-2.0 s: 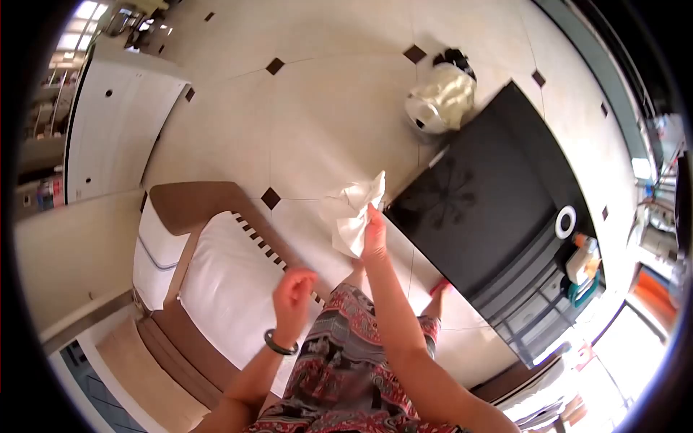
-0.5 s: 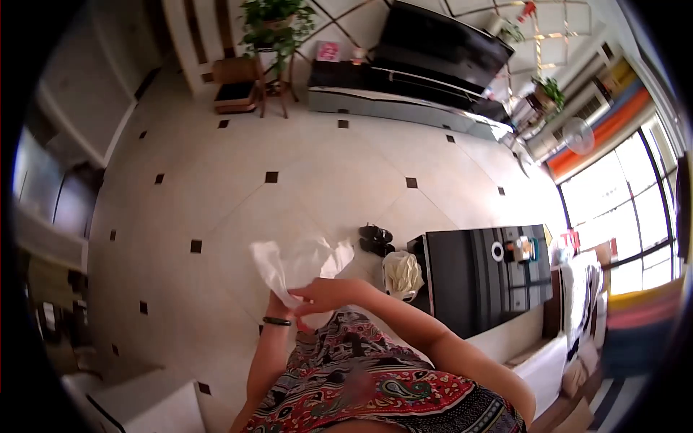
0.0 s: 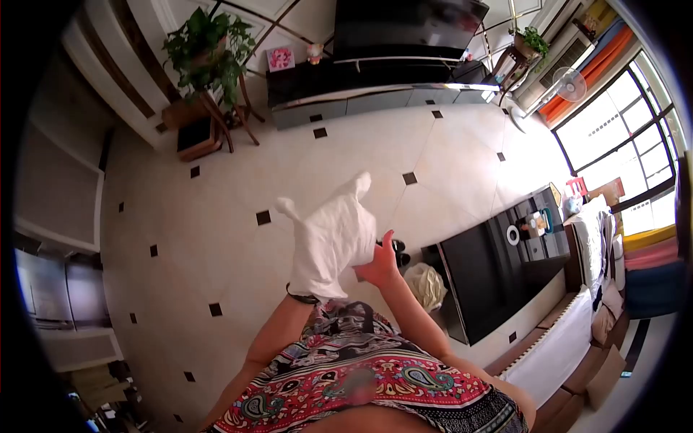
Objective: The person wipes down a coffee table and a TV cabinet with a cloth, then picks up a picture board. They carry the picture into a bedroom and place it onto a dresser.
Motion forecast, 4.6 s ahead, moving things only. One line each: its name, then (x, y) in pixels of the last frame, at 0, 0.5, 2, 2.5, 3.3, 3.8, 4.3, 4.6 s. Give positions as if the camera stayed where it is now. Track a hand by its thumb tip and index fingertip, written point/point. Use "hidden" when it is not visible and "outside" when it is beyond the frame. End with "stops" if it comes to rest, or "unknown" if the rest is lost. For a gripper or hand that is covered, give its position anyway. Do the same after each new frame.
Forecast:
white cloth: (328, 238) (386, 114) (507, 59) (501, 80) (469, 58) (470, 71) (451, 50) (449, 60)
small pink figurine: hidden hidden (444, 53) (444, 53) (444, 53) (443, 51) (459, 54) (457, 51)
left hand: (319, 224)/(334, 202) (342, 95)/(352, 96) (507, 46)/(505, 46) (469, 55)/(468, 58) (459, 44)/(459, 37) (450, 41)/(450, 40) (462, 44)/(461, 40) (462, 43)/(458, 40)
right hand: (381, 231)/(348, 234) (430, 122)/(433, 114) (513, 73)/(509, 77) (503, 83)/(502, 80) (464, 57)/(466, 54) (466, 72)/(466, 68) (444, 49)/(446, 44) (447, 62)/(444, 56)

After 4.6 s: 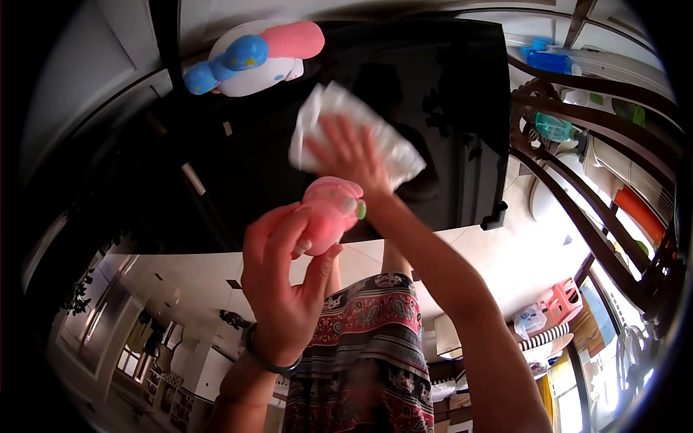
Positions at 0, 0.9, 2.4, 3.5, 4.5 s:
white cloth: (352, 139) (476, 60) (372, 98) (292, 237) (355, 94)
small pink figurine: (330, 213) (444, 41) (462, 59) stops
white figurine with blue bow and pink ears: (254, 58) (254, 58) (250, 58) (240, 76) (256, 65)
left hand: (336, 244)/(313, 210) (456, 55)/(466, 32) (223, 72)/(213, 43) (195, 81)/(171, 53) (206, 85)/(188, 51)
right hand: (325, 173)/(316, 139) (463, 49)/(474, 20) (330, 114)/(341, 72) (279, 268)/(274, 266) (299, 82)/(308, 45)

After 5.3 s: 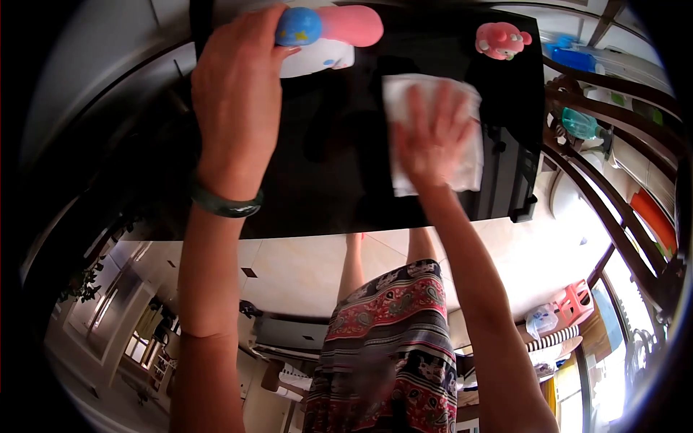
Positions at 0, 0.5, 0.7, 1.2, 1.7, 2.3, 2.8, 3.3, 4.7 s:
white cloth: (433, 132) (499, 163) (422, 191) (334, 167) (299, 194) (220, 215) (231, 124) (150, 184) (159, 219)
white figurine with blue bow and pink ears: (317, 39) (334, 46) (341, 54) (279, 139) (238, 213) (238, 213) hidden hidden hidden
left hand: (293, 41)/(286, 9) (311, 54)/(310, 19) (321, 69)/(317, 27) (350, 271)/(352, 256) (306, 325)/(301, 314) (263, 333)/(256, 325) (244, 323)/(239, 314) (208, 312)/(201, 300) (191, 324)/(185, 315)
right hand: (400, 133)/(412, 95) (476, 149)/(495, 123) (396, 186)/(408, 157) (317, 187)/(303, 161) (301, 203)/(280, 188) (229, 225)/(212, 217) (203, 122)/(218, 98) (143, 189)/(135, 179) (157, 217)/(157, 215)

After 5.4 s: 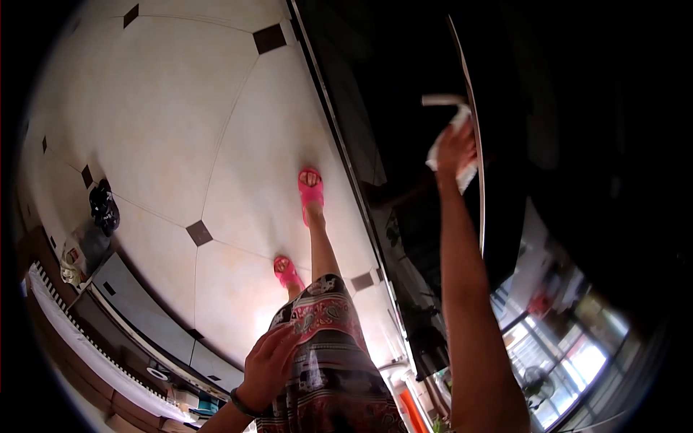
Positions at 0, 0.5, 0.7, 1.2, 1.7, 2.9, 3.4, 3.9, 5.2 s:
white cloth: (453, 149) (409, 55) (434, 55) (399, 20) outside outside outside outside outside
pink pony picture board: hidden outside outside outside outside outside outside hidden (91, 14)
left hand: (295, 349)/(300, 333) (325, 282)/(333, 243) (305, 248)/(314, 202) (209, 34)/outside outside unknown
right hand: (442, 130)/(463, 122) (380, 55)/(402, 32) (421, 28)/(449, 20) (363, 15)/outside outside outside outside outside outside

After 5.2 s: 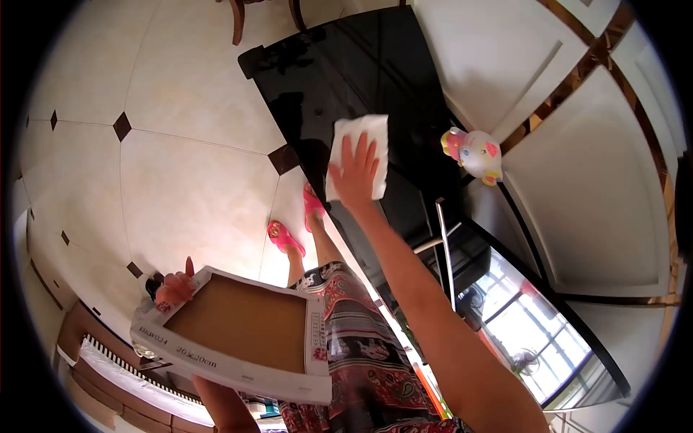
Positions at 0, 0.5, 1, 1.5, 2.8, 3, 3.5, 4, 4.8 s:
white cloth: (358, 155) (357, 166) (357, 166) (357, 166) (379, 165) (421, 207) (448, 180) (373, 131) (357, 149)
pink pony picture board: (238, 330) (246, 351) (238, 347) (241, 350) (250, 330) (266, 321) (284, 312) (284, 332) (251, 361)
Hello Kitty figurine: (474, 154) (468, 149) (466, 149) (436, 68) hidden hidden hidden (429, 47) (429, 47)
left hand: (172, 303)/(180, 311) (163, 337)/(184, 328) (158, 342)/(172, 330) (144, 336)/(176, 333) (179, 295)/(189, 303) (187, 280)/(195, 290) (197, 256)/(201, 269) (196, 298)/(200, 310) (179, 341)/(189, 342)
right hand: (334, 160)/(350, 132) (465, 154)/(503, 149) (459, 157)/(491, 144) (431, 72)/(466, 53) (348, 178)/(369, 158) (404, 198)/(428, 194) (433, 159)/(454, 169) (397, 137)/(393, 121) (373, 156)/(376, 154)

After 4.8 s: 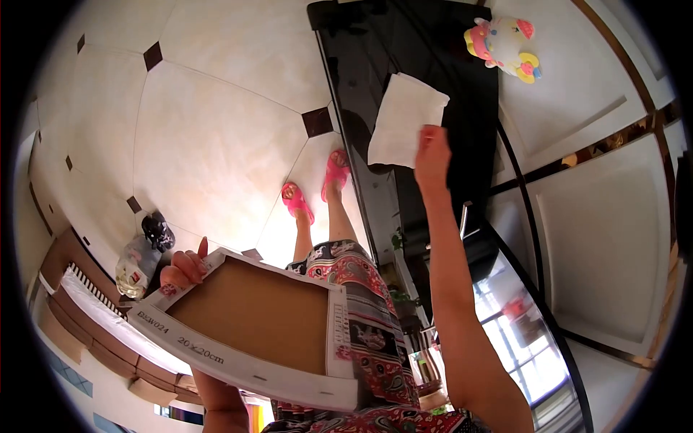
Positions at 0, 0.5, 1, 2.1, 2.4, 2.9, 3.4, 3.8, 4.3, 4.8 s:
white cloth: (407, 121) (467, 188) (409, 134) (465, 191) (432, 209) (356, 40) (399, 251) (431, 239) (407, 233) (378, 177)
pink pony picture board: (252, 323) (247, 331) (240, 327) (237, 302) (241, 295) (227, 300) (249, 312) (249, 318) (268, 315) (265, 315)
left hand: (176, 291)/(186, 292) (175, 303)/(186, 300) (173, 303)/(183, 300) (160, 247)/(175, 252) (157, 255)/(172, 259) (152, 279)/(167, 276) (183, 286)/(197, 285) (194, 283)/(204, 288) (206, 289)/(220, 294) (214, 301)/(220, 301)
right hand: (423, 133)/(426, 132) (540, 202)/(560, 197) (445, 150)/(459, 125) (476, 171)/(485, 189) (413, 195)/(441, 195) (308, 31)/(337, 3) (375, 256)/(389, 245) (442, 234)/(445, 237) (380, 238)/(396, 225) (350, 180)/(356, 160)

